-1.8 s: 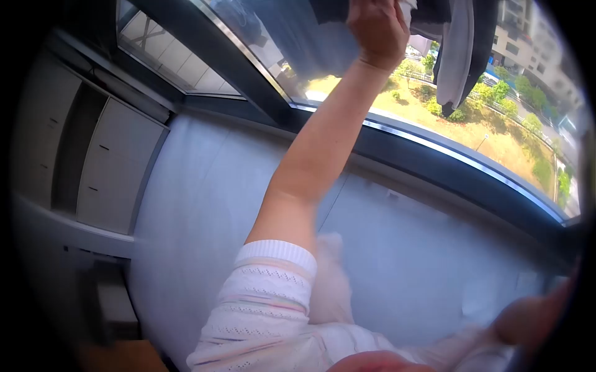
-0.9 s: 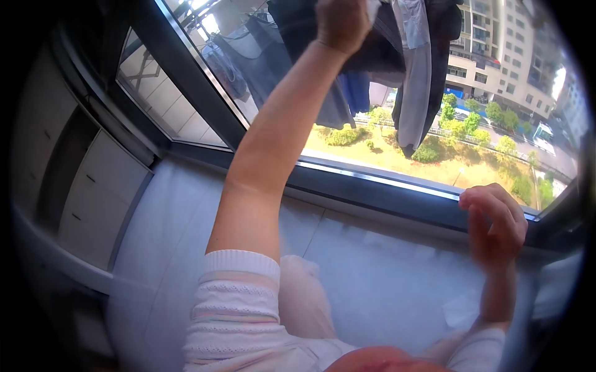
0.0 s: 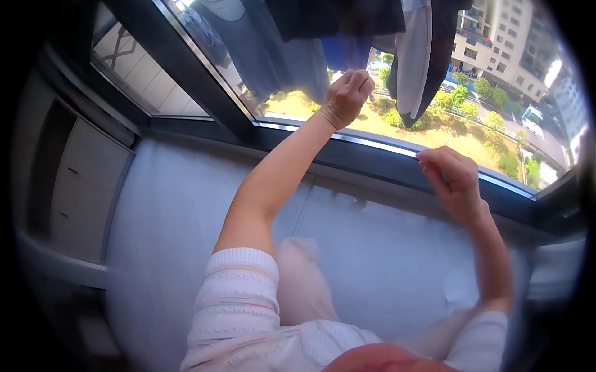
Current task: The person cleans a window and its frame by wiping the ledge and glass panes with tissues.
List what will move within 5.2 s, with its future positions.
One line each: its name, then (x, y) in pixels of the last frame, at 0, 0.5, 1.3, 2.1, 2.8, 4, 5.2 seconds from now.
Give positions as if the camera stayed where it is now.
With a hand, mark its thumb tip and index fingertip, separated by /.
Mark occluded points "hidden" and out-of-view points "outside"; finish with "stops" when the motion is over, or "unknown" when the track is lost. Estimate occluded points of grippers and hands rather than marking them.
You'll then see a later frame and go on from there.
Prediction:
crumpled white tissue: (371, 94) (293, 74) (376, 154) (346, 139) (277, 98) (299, 131) (261, 96)
flat white tissue sheet: (460, 290) (460, 290) (460, 290) (453, 277) (412, 260) (387, 239) (382, 238)
left hand: (366, 86)/(370, 85) (287, 69)/(286, 64) (373, 154)/(378, 153) (339, 138)/(346, 137) (277, 94)/(270, 95) (300, 129)/(296, 126) (260, 100)/(257, 100)
right hand: (430, 165)/(424, 159) (413, 175)/(411, 173) (418, 184)/(417, 178) (453, 285)/(454, 287) (423, 269)/(426, 269) (404, 248)/(406, 246) (395, 246)/(398, 245)

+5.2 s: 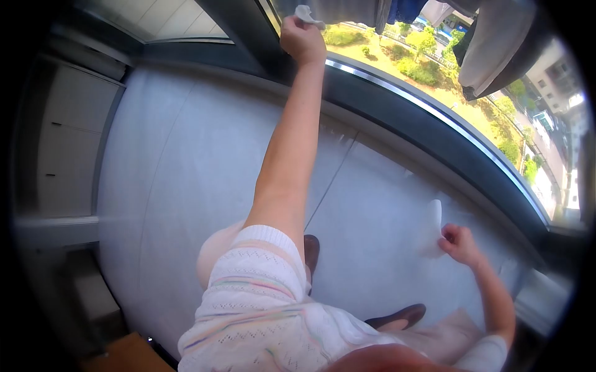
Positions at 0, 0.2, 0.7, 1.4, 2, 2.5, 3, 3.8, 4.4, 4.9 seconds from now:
crumpled white tissue: (307, 16) (288, 26) (299, 5) (311, 50) (291, 50) (404, 97) (284, 57) (467, 143) (427, 125) (434, 134)
flat white tissue sheet: (429, 228) (430, 225) (419, 142) (426, 184) (447, 210) (456, 219) (442, 203) (526, 207) (512, 151) (566, 203)
left hand: (305, 21)/(301, 20) (292, 31)/(289, 28) outside (313, 53)/(307, 53) (295, 57)/(291, 57) (402, 99)/(399, 99) (284, 64)/(283, 65) (460, 143)/(461, 144) (454, 143)/(461, 142) (481, 193)/(497, 182)
right hand: (442, 241)/(442, 240) (441, 236)/(442, 235) (453, 136)/(455, 141) (457, 180)/(458, 184) (464, 208)/(464, 211) (470, 211)/(470, 214) (462, 201)/(462, 205) (539, 206)/(536, 199) (493, 136)/(490, 137) (572, 204)/(571, 198)

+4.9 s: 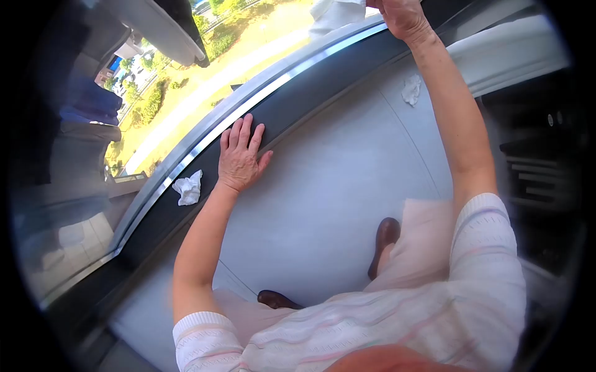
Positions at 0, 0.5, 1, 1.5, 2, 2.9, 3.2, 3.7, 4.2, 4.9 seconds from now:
flat white tissue sheet: (337, 14) (376, 36) (331, 64) (409, 34) (422, 2) hidden hidden hidden hidden hidden
right hand: outside (382, 26)/(377, 28) (337, 49)/(336, 53) (399, 24)/(397, 23) outside unknown

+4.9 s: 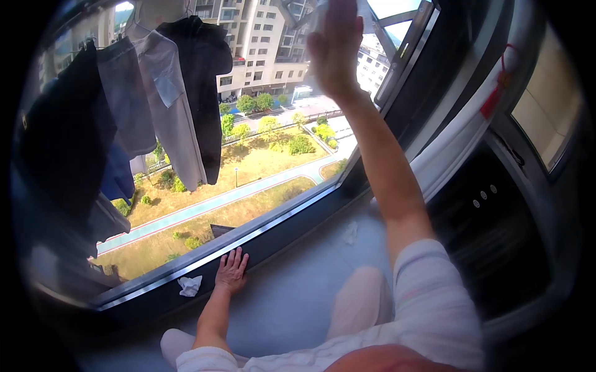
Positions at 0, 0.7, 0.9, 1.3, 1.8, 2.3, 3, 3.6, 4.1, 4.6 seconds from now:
flat white tissue sheet: (324, 19) outside (375, 20) (66, 160) (156, 236) (204, 261) (229, 288) (210, 300) (173, 296) (49, 299)
left hand: (245, 275)/(246, 256) (246, 275)/(246, 256) (246, 276)/(246, 256) (247, 275)/(245, 258) (238, 303)/(240, 297) (235, 304)/(237, 298) (228, 286)/(222, 287) (198, 294)/(202, 286) (155, 284)/(164, 282) unknown
right hand: (312, 39)/(334, 3) outside outside (81, 202)/(48, 177) (123, 197)/(104, 188) (217, 269)/(210, 267) (238, 265)/(233, 272) (219, 285)/(219, 282) (169, 290)/(167, 285) (229, 270)/(225, 256)

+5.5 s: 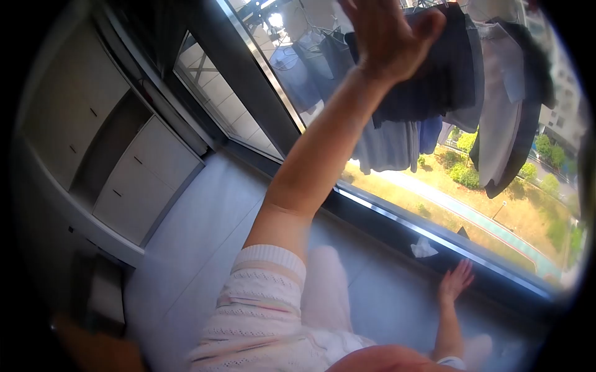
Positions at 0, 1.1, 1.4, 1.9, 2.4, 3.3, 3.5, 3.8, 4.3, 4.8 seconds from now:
flat white tissue sheet: hidden (270, 86) (306, 131) (326, 153) (325, 165) (324, 182) (331, 187) (337, 177) (333, 195) (379, 218)
left hand: outside (299, 78)/(274, 77) (321, 117)/(305, 118) (352, 145)/(332, 140) (363, 94)/(317, 75) (337, 174)/(329, 173) (347, 176)/(338, 174) (370, 182)/(346, 176) (342, 183)/(340, 187) (400, 207)/(387, 208)

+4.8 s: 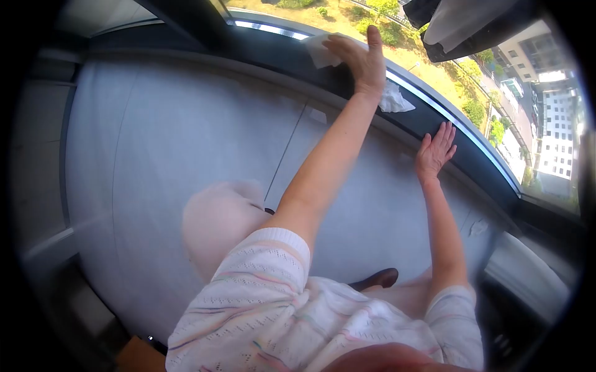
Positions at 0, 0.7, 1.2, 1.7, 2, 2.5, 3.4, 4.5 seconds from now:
flat white tissue sheet: (323, 50) (394, 49) (354, 18) (412, 54) (451, 135) (496, 153) (433, 111) (429, 39)
left hand: (374, 31)/(332, 37) (459, 79)/(404, 37) (437, 36)/(364, 0) (407, 46)/(413, 41) (447, 114)/(457, 112) (409, 99)/(409, 91) (346, 69)/(347, 69) (345, 70)/(346, 71)
right hand: (427, 134)/(444, 123) (435, 141)/(442, 129) (441, 161)/(442, 153) (451, 150)/(447, 139) (484, 151)/(465, 129) (514, 157)/(503, 143) (431, 98)/(437, 106) (444, 21)/(440, 24)

